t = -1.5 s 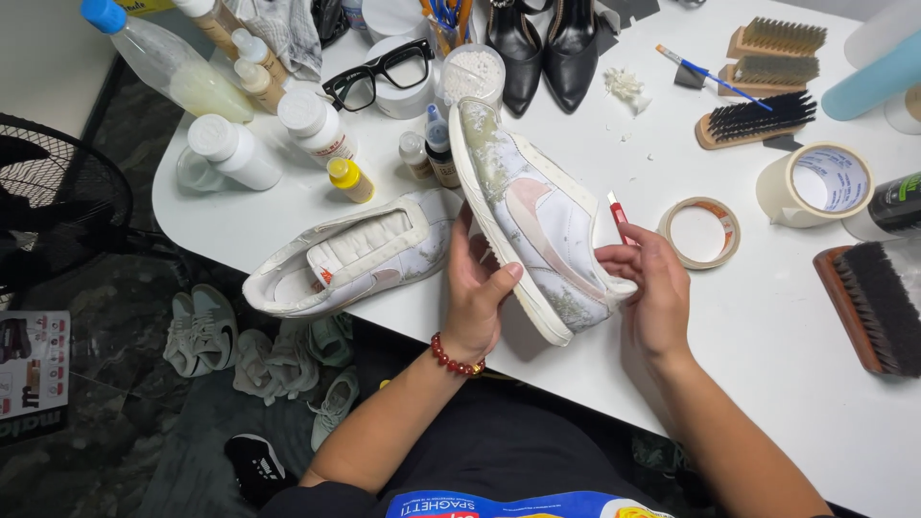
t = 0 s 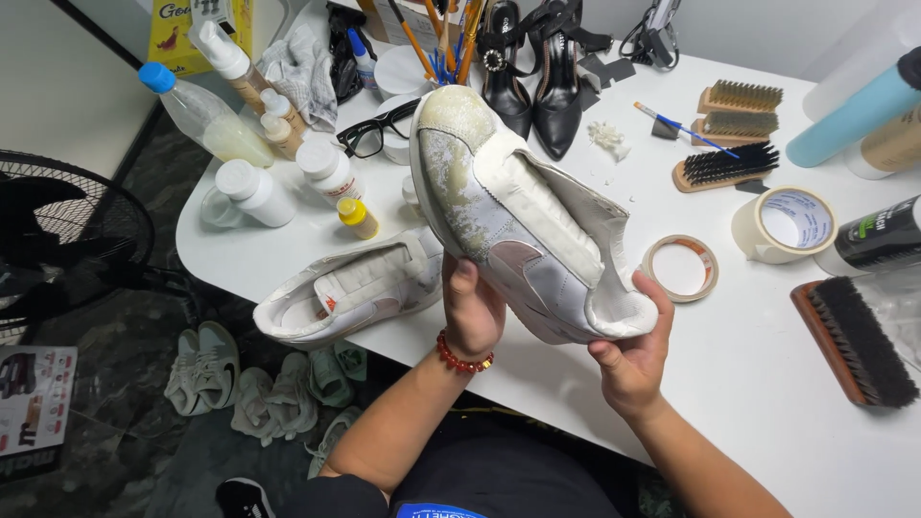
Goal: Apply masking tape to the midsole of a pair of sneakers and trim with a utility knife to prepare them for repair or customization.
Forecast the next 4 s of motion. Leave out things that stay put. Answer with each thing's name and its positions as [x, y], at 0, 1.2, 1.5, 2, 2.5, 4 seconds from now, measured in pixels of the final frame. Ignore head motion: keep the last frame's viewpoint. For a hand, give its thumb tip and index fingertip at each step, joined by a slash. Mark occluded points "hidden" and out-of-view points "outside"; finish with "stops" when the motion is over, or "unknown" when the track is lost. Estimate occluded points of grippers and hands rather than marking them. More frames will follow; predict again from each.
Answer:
white sneaker with olive-patterned toe and pink swoosh: [521, 223] [617, 278] [637, 290] [621, 340] [461, 326] [346, 353]
white sneaker with pale lavender toe: [350, 292] [350, 292] [346, 308] [453, 332] hidden [447, 356]
left hand: [465, 265]/[487, 214] [310, 291]/[281, 244] [294, 339]/[292, 298] [421, 374]/[413, 324] [410, 378]/[412, 303] [401, 417]/[390, 354]

